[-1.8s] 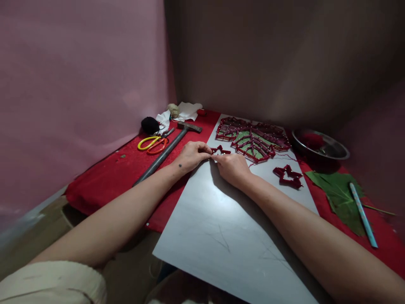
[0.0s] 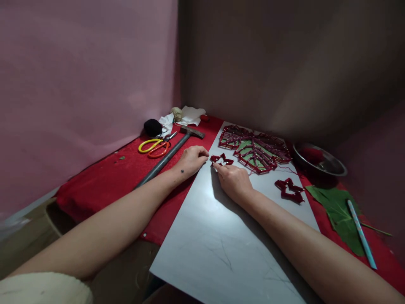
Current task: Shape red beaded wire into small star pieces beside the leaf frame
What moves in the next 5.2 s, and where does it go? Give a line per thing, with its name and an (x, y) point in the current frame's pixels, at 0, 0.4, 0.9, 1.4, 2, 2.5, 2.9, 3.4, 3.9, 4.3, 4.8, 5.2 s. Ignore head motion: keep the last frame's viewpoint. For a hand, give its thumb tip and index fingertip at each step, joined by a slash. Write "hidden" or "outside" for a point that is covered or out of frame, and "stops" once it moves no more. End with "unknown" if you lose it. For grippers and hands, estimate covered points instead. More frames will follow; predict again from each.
left hand: (207, 159)/(210, 158) (210, 155)/(210, 157) (211, 156)/(210, 160) (214, 164)/(215, 164) (215, 162)/(217, 164) (213, 164)/(216, 168) (214, 162)/(218, 162) (221, 164)/(223, 162) (224, 165)/(225, 166) stops
right hand: (220, 171)/(213, 166) (219, 171)/(213, 167) (220, 172)/(212, 167) (222, 168)/(217, 167) (231, 164)/(226, 165) (227, 159)/(225, 158) (224, 167)/(222, 169) (228, 174)/(226, 176) (232, 170)/(227, 170) (233, 170)/(227, 170) (233, 170)/(227, 170) (231, 165)/(229, 165)

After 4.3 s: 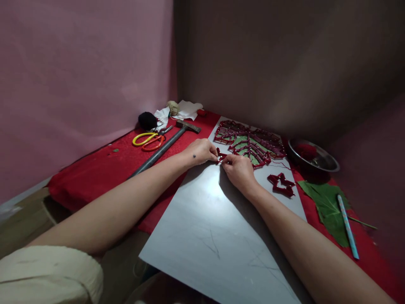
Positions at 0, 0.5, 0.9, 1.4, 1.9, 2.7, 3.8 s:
left hand: (217, 160)/(217, 158) (216, 161)/(216, 159) (217, 160)/(216, 158) (217, 160)/(217, 158) (217, 160)/(217, 158) (217, 161)/(220, 153) (215, 143)/(214, 142)

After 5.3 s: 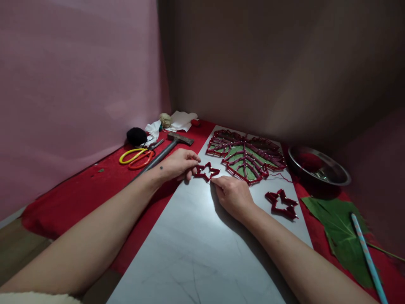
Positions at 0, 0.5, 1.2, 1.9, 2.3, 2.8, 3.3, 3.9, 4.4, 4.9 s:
left hand: (198, 163)/(200, 161) (199, 163)/(202, 162) (198, 163)/(202, 165) (198, 164)/(201, 166) (199, 163)/(200, 164) (198, 162)/(198, 163) (198, 160)/(198, 162) (194, 152)/(195, 155) (197, 152)/(198, 154) (202, 159)/(204, 159)

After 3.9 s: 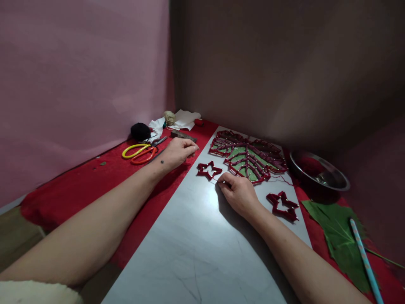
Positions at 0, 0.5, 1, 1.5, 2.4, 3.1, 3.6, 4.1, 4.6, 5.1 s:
left hand: (198, 149)/(199, 153) (201, 150)/(202, 152) (206, 157)/(207, 157) (212, 178)/(215, 173) (212, 176)/(212, 178) (210, 178)/(212, 177) (213, 179)/(211, 179) (213, 177)/(210, 178) (209, 173)/(210, 165) (214, 179)/(214, 174)
right hand: (224, 185)/(218, 185) (224, 185)/(218, 185) (223, 184)/(217, 185) (223, 183)/(217, 185) (222, 185)/(210, 179) (218, 186)/(212, 181) (222, 185)/(211, 181) (226, 171)/(221, 172) (215, 170)/(213, 172) (218, 179)/(214, 178)

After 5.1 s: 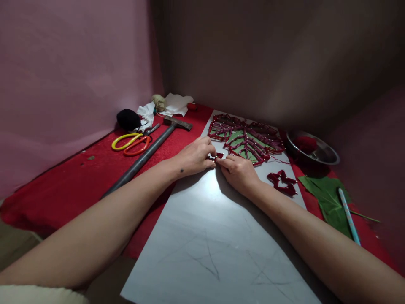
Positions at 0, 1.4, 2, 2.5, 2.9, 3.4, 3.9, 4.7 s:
red beaded wire star piece: (216, 157) (218, 152) hidden hidden hidden (208, 156) (207, 156) (212, 158)
left hand: (216, 164)/(215, 158) (215, 155)/(216, 158) (221, 157)/(218, 161) (222, 161)/(219, 160) (221, 162)/(219, 160) (197, 145)/(203, 146) (194, 142)/(198, 143) (209, 155)/(215, 156)
right hand: (220, 163)/(215, 163) (223, 152)/(220, 154) (228, 162)/(223, 160) (234, 155)/(228, 155) (231, 142)/(227, 143) (213, 145)/(213, 141) (219, 155)/(216, 159) (220, 158)/(218, 160)

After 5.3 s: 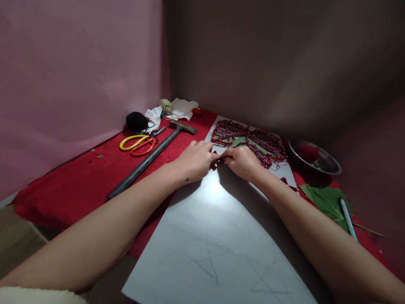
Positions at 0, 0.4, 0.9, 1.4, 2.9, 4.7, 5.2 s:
red beaded wire star piece: (217, 161) (218, 161) (213, 161) (213, 160) (214, 159) (201, 154) (205, 158)
left hand: (213, 161)/(219, 160) (214, 163)/(216, 163) (203, 157)/(210, 160) (206, 156)/(212, 158) (212, 158)/(211, 159) (197, 154)/(201, 155) (192, 151)/(201, 152)
right hand: (228, 157)/(221, 158) (224, 145)/(222, 145) (218, 151)/(214, 154) (221, 155)/(218, 157) (222, 153)/(218, 153) (203, 151)/(204, 151) (211, 155)/(211, 155)

